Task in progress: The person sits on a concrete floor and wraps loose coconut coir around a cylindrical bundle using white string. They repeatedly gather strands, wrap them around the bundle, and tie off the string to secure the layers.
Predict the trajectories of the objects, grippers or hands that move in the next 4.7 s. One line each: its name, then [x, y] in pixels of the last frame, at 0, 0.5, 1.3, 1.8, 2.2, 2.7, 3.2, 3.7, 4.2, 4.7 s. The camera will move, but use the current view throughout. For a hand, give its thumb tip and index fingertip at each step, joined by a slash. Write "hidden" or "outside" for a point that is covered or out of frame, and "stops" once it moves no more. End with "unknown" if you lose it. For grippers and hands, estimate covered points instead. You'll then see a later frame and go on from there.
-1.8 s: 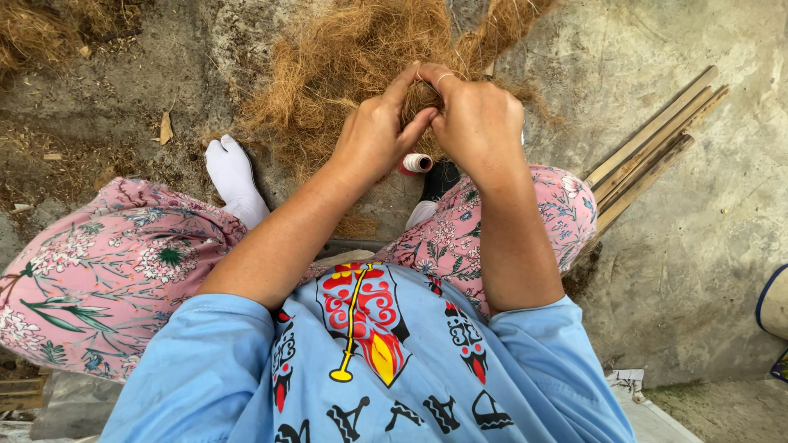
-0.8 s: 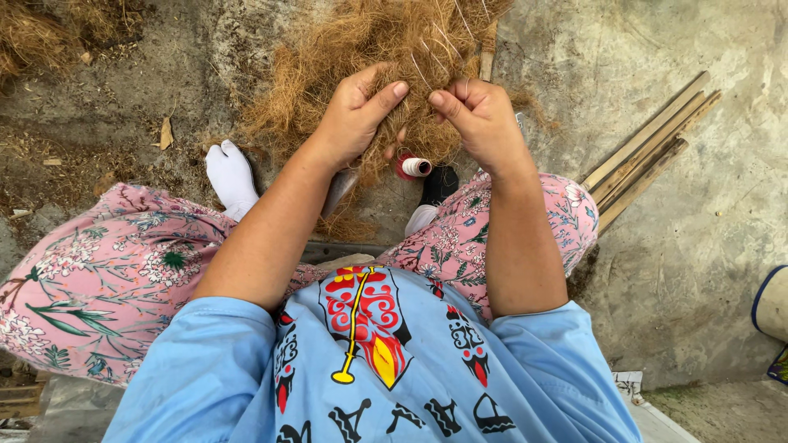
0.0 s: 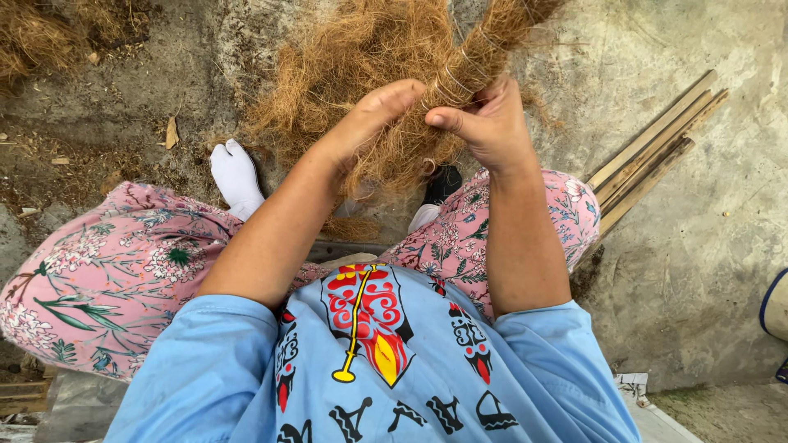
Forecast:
coir-wrapped wooden stick: [462, 76] [476, 61] [476, 61] [465, 67] [456, 70] [457, 69] [451, 74] [456, 70] [441, 72] [438, 88]
white string: [443, 94] [470, 64] [471, 62] [461, 64] [447, 79] [448, 76] [443, 80] [446, 79] [431, 94] [429, 109]
left hand: [405, 90]/[427, 97] [416, 155]/[411, 72] [422, 110]/[412, 95] [414, 123]/[420, 73] [408, 133]/[433, 107] [438, 138]/[442, 113] [436, 143]/[443, 124] [403, 96]/[438, 87] [429, 106]/[435, 103] [421, 151]/[427, 147]
right hand: [431, 116]/[441, 77] [444, 80]/[460, 53] [452, 74]/[473, 42] [441, 83]/[460, 49] [427, 102]/[441, 70] [427, 99]/[441, 67] [424, 105]/[437, 66] [428, 101]/[442, 66] [448, 109]/[476, 130] [438, 132]/[462, 109]

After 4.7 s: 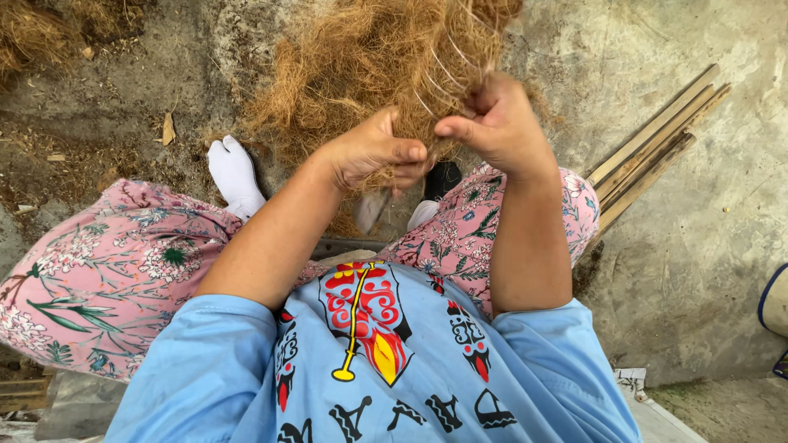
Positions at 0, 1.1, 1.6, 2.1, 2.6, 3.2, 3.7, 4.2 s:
coir-wrapped wooden stick: [437, 84] [441, 73] [411, 66] [417, 67] [426, 65] [432, 92] [436, 82] [437, 56]
white string: [428, 105] [441, 71] [414, 89] [424, 93] [433, 93] [424, 117] [430, 79] [425, 70]
left hand: [420, 148]/[426, 143] [414, 105]/[438, 96] [391, 83]/[406, 107] [413, 96]/[417, 94] [423, 97]/[429, 88] [408, 170]/[422, 159] [400, 102]/[436, 116] [415, 96]/[418, 78]
right hand: [437, 128]/[462, 104] [417, 86]/[450, 46] [429, 109]/[439, 98] [434, 116]/[447, 105] [455, 111]/[472, 137] [442, 127]/[424, 69] [431, 91]/[440, 58] [427, 93]/[460, 88]

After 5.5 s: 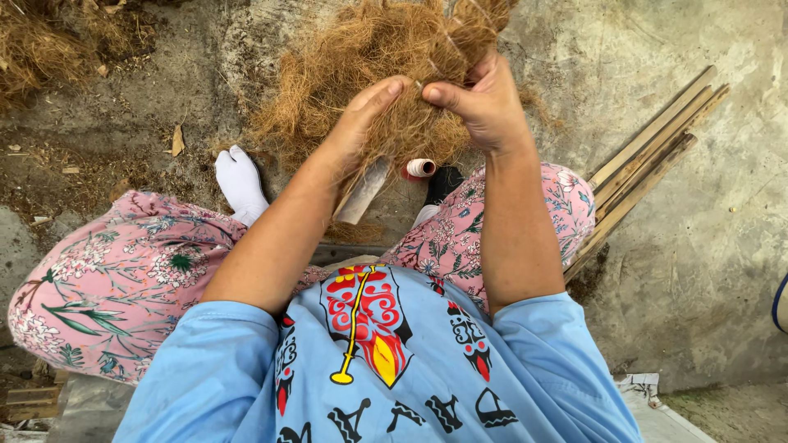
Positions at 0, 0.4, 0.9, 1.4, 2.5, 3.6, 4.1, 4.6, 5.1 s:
coir-wrapped wooden stick: [433, 80] [439, 78] [439, 80] [435, 81] [440, 83] [411, 87] [437, 105] [452, 81] [425, 71]
white string: [424, 81] [428, 80] [426, 84] [420, 87] [428, 89] [408, 98] [427, 124] [444, 85] [418, 87]
left hand: [395, 82]/[420, 85] [401, 81]/[414, 68] [416, 114]/[421, 119] [428, 140]/[438, 102] [429, 123]/[437, 107] [419, 147]/[418, 117] [417, 175]/[430, 154] [419, 117]/[440, 109] [398, 97]/[417, 81]
right hand: [425, 95]/[436, 34] [432, 91]/[443, 38] [429, 96]/[438, 46] [422, 98]/[430, 58] [427, 103]/[436, 56] [419, 115]/[436, 120] [426, 144]/[434, 68] [428, 105]/[451, 41] [430, 94]/[457, 103]

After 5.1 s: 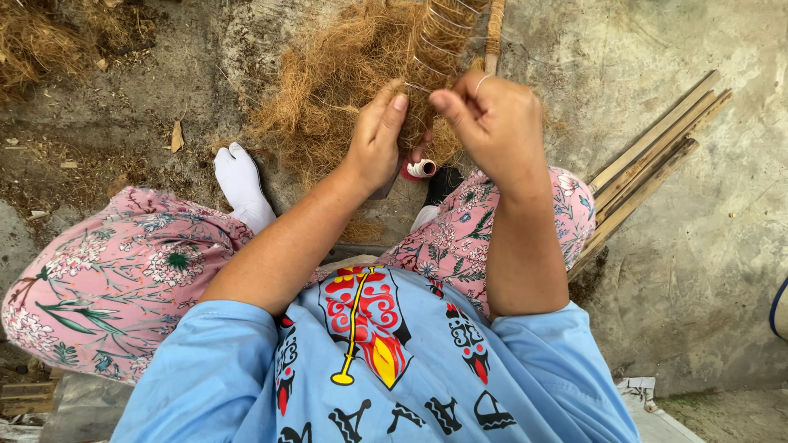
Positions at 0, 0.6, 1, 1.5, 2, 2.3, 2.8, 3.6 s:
coir-wrapped wooden stick: [427, 71] [424, 72] [442, 90] [449, 82] [401, 74] [408, 77] [422, 86] [405, 71]
white string: [420, 87] [422, 87] [430, 119] [446, 79] [409, 93] [409, 94] [418, 98] [409, 91]
left hand: [399, 97]/[418, 81] [396, 86]/[423, 93] [409, 102]/[433, 150] [403, 85]/[438, 115] [397, 84]/[410, 95] [422, 121]/[419, 110] [408, 135]/[425, 137] [408, 106]/[412, 101]
right hand: [431, 94]/[459, 104] [441, 100]/[461, 122] [438, 136]/[434, 70] [430, 102]/[447, 56] [425, 101]/[439, 111] [426, 105]/[436, 98] [414, 120]/[426, 50] [433, 101]/[450, 119]

